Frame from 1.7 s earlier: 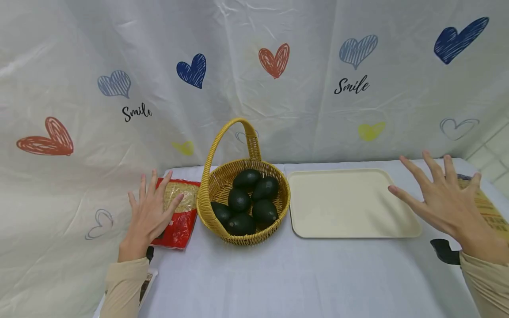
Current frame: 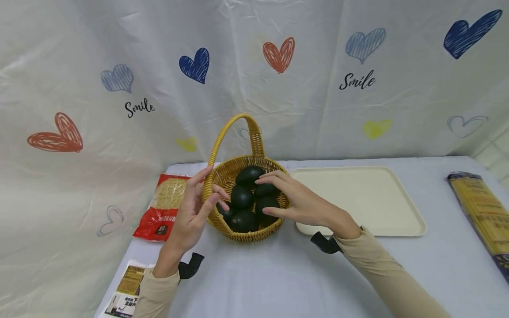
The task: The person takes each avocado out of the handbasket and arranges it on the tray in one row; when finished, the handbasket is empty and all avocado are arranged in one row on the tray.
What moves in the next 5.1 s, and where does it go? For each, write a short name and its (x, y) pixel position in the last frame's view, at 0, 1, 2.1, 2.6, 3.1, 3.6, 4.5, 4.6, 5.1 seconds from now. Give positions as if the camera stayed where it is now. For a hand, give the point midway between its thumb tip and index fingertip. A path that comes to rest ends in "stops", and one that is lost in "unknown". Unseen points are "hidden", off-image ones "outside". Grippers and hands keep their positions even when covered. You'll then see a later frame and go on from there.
dark green avocado: (266, 208) (267, 207) (266, 205) (265, 205) (265, 198) (283, 187) (316, 186) stops
right hand: (266, 198) (267, 210) (268, 212) (266, 211) (266, 203) (284, 191) (317, 188) (315, 190) (314, 192)

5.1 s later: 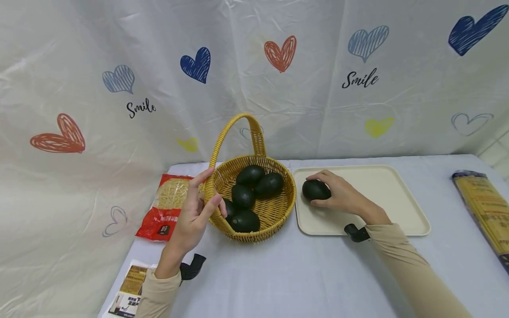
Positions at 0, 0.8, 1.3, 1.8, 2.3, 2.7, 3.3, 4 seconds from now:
right hand: (316, 191) (310, 187) (314, 183) (284, 182) (250, 217) (245, 221) stops

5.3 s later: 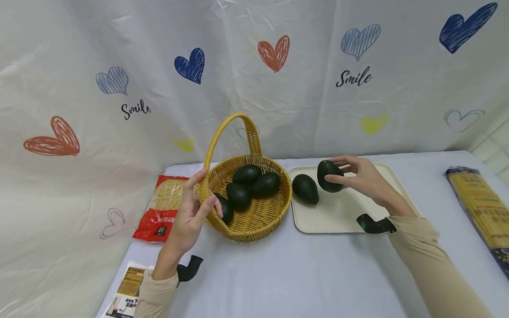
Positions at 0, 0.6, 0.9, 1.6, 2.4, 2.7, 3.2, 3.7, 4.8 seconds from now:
dark green avocado: (330, 176) (334, 186) (329, 184) (327, 186) stops
right hand: (334, 170) (336, 179) (334, 178) (335, 179) (335, 183) (333, 177) (286, 160) (264, 187) (264, 195)

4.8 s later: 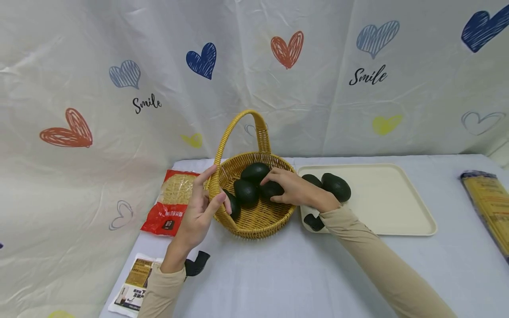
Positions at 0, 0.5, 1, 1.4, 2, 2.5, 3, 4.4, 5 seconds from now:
dark green avocado: (273, 189) (272, 189) (270, 190) (270, 190) (299, 169) (365, 166) (370, 180) (365, 189) (365, 190)
right hand: (273, 193) (272, 192) (270, 192) (272, 191) (301, 169) (366, 167) (371, 179) (367, 187) (370, 182)

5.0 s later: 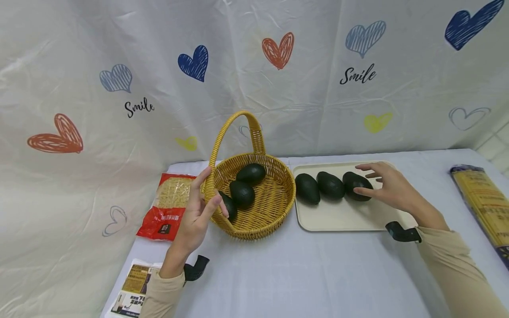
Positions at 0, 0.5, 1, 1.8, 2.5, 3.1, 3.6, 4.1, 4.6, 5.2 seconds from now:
dark green avocado: (251, 174) (251, 174) (251, 174) (248, 173) (248, 173) (252, 177) (258, 179) (257, 179) (266, 169) (341, 160)
right hand: (363, 179) (320, 164) (262, 167) (252, 173) (253, 174) (257, 178) (261, 180) (261, 181) (268, 172) (342, 162)

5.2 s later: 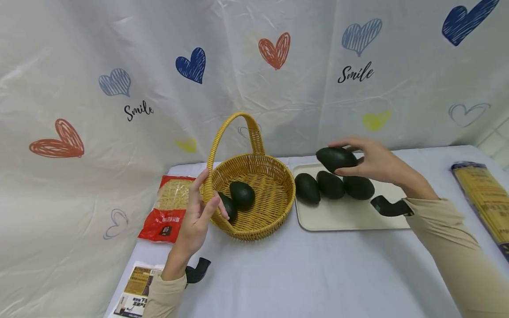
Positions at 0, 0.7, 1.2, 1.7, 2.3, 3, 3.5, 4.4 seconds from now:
dark green avocado: (336, 160) (385, 177) (383, 180) (382, 182) stops
right hand: (340, 161) (390, 173) (389, 175) (390, 175) (392, 172) (333, 148) (252, 168) (244, 185)

